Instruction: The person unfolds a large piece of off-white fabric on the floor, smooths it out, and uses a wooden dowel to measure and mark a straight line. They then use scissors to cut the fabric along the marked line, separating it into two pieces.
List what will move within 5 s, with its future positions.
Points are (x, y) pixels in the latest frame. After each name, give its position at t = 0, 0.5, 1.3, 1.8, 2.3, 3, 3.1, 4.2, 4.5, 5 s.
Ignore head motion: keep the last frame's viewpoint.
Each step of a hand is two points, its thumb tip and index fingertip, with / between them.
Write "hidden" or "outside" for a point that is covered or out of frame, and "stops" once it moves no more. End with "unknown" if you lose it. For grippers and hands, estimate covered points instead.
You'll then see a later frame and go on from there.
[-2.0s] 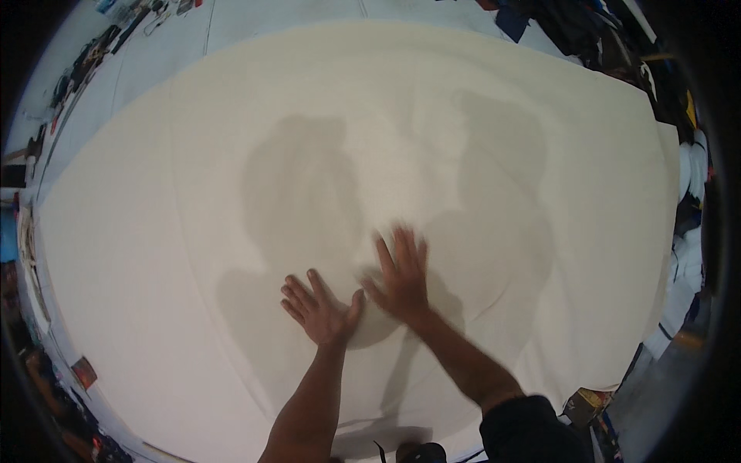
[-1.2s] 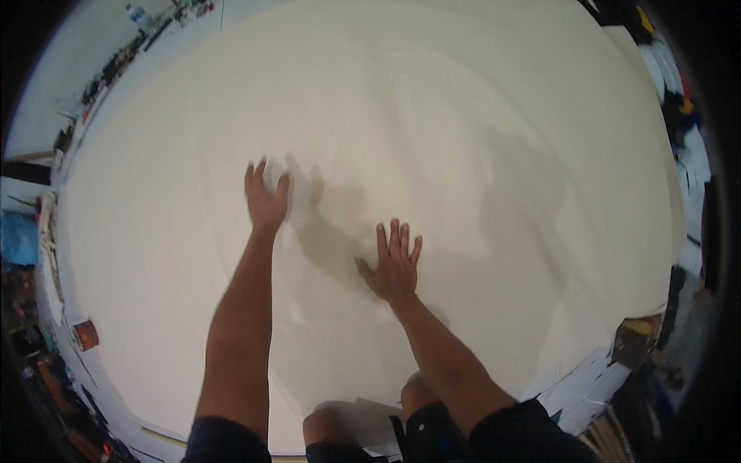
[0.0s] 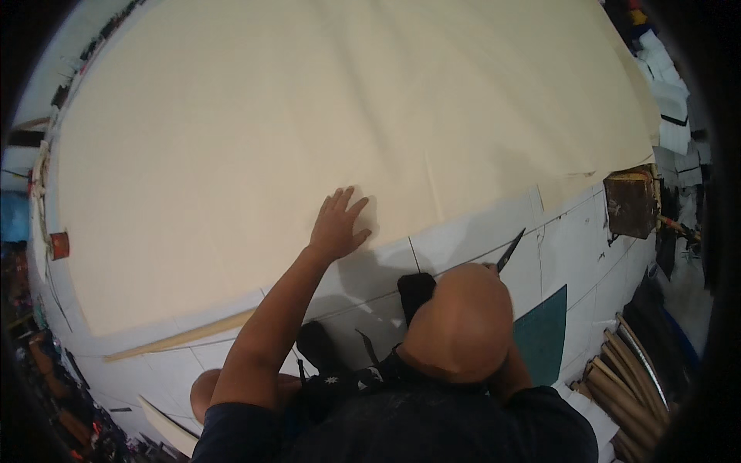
black tailor's scissors: (504, 260) (507, 262) (453, 273) (438, 255) (432, 254) (421, 261) (421, 261) (410, 227) (403, 206) (397, 184)
left hand: (366, 230)/(365, 199) (391, 240)/(394, 223) (398, 236)/(399, 230) (404, 237)/(402, 228) (403, 233)/(403, 231) (403, 235)/(403, 233) (402, 235)/(403, 233) (399, 248)/(400, 233) (401, 259)/(398, 235) (397, 260)/(397, 235)
right hand: (469, 266)/(482, 269) (455, 311)/(467, 304) (435, 338)/(439, 311) (416, 325)/(421, 293) (426, 320)/(430, 314) (416, 285)/(424, 291) (415, 285)/(424, 292) (406, 251)/(415, 263) (399, 230)/(407, 244) (388, 206)/(397, 225)

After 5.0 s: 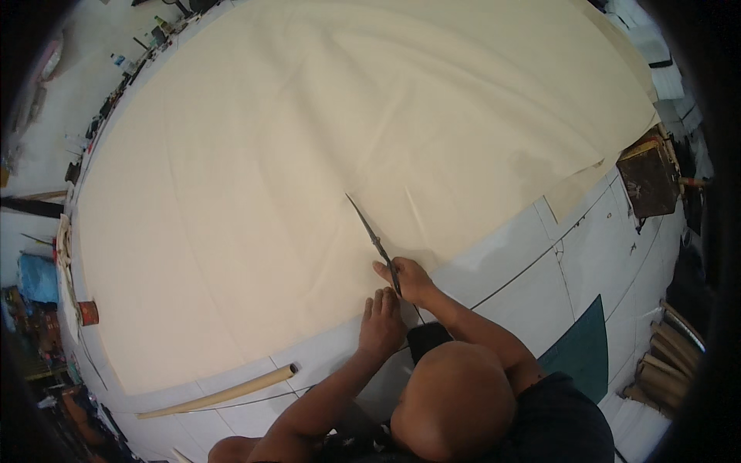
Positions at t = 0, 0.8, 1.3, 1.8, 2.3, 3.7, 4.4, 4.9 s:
black tailor's scissors: (377, 243) (360, 223) (348, 203) (338, 186) (325, 164) (290, 98) (281, 91) (286, 89)
left hand: (399, 318)/(394, 293) (399, 321)/(392, 290) (411, 318)/(399, 279) (414, 318)/(403, 282) (414, 319)/(406, 289) (417, 314)/(410, 288) (422, 308)/(406, 278) (313, 135)/(278, 129)
right hand: (375, 267)/(392, 282) (355, 239)/(379, 258) (343, 223)/(367, 240) (334, 202)/(355, 224) (320, 180)/(339, 199) (282, 106)/(298, 124) (274, 95)/(290, 108) (279, 97)/(292, 110)

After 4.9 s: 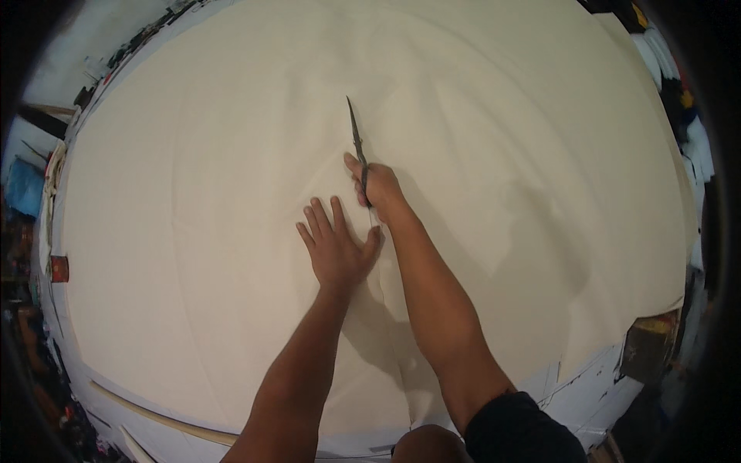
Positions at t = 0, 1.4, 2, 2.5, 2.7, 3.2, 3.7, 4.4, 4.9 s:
black tailor's scissors: (358, 146) (342, 90) (339, 70) (335, 56) (332, 41) (337, 44) (334, 46) (330, 25) (329, 16)
left hand: (373, 230)/(330, 200) (379, 261)/(336, 234) (381, 263)/(339, 234) (380, 259)/(339, 232) (379, 259)/(338, 232) (329, 157)/(301, 142) (309, 76)/(281, 70) (315, 82)/(283, 74) unknown
right hand: (345, 155)/(355, 178) (335, 103)/(345, 127) (329, 77)/(340, 102) (325, 61)/(337, 85) (322, 47)/(331, 69) (324, 52)/(336, 72) (326, 51)/(333, 71) (325, 29)/(333, 47) (322, 18)/(331, 35)

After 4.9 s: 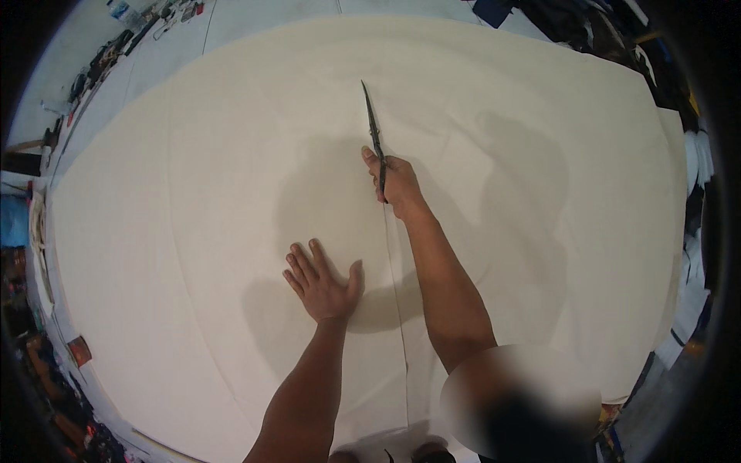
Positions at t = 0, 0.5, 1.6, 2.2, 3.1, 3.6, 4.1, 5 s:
black tailor's scissors: (375, 137) (355, 90) (332, 32) (332, 24) (529, 457) outside outside outside
large off-white fabric sheet: (480, 231) (480, 231) (480, 231) (480, 231) (480, 231) (480, 231) (480, 231) (583, 372)
right hand: (365, 147)/(376, 176) (356, 118)/(370, 146) (339, 56)/(354, 79) (363, 81)/(372, 104) (454, 359)/(482, 354) (470, 443)/(480, 439) outside/(433, 462) (480, 441)/(477, 432)

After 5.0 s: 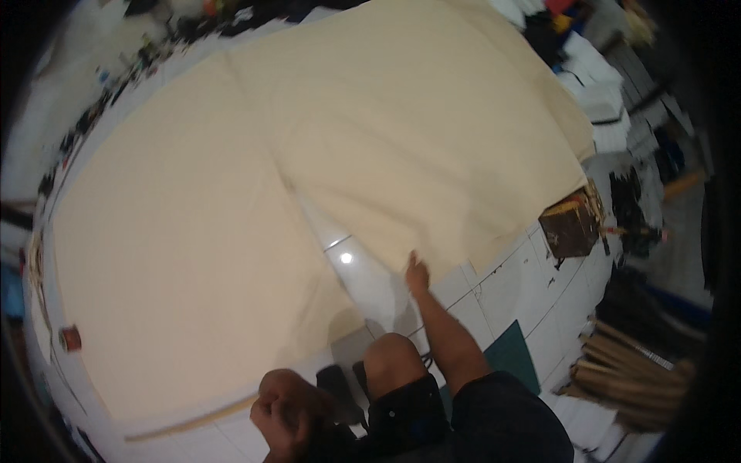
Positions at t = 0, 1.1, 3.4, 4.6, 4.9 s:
large off-white fabric sheet: (423, 133) outside hidden hidden hidden
left hand: (300, 420)/(277, 405) (518, 174)/(466, 128) unknown
right hand: (398, 259)/(401, 266) (535, 157)/(506, 158) unknown

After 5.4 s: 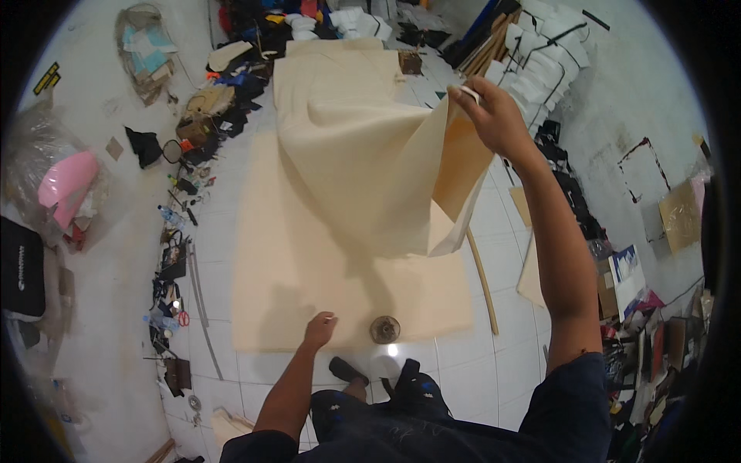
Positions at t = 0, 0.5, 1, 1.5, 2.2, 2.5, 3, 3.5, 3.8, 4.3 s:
large off-white fabric sheet: (365, 156) (383, 232) (368, 238) (371, 249) (374, 265) (375, 256) (369, 227) (360, 235) (366, 236) (356, 243)
left hand: (335, 319)/(331, 315) (358, 321)/(365, 322) (279, 324)/(284, 317) (262, 237)/(249, 231) (281, 326)/(280, 324) (278, 320)/(276, 320) (298, 331)/(295, 335) (301, 335)/(297, 341) (306, 333)/(303, 339) (290, 334)/(294, 332)
right hand: (452, 94)/(462, 92) (447, 310)/(453, 312) (433, 317)/(438, 317) (484, 259)/(490, 255) (462, 308)/(461, 303) (440, 311)/(439, 304) (423, 285)/(422, 282) (444, 272)/(446, 271) (504, 306)/(508, 306) (430, 310)/(425, 322)

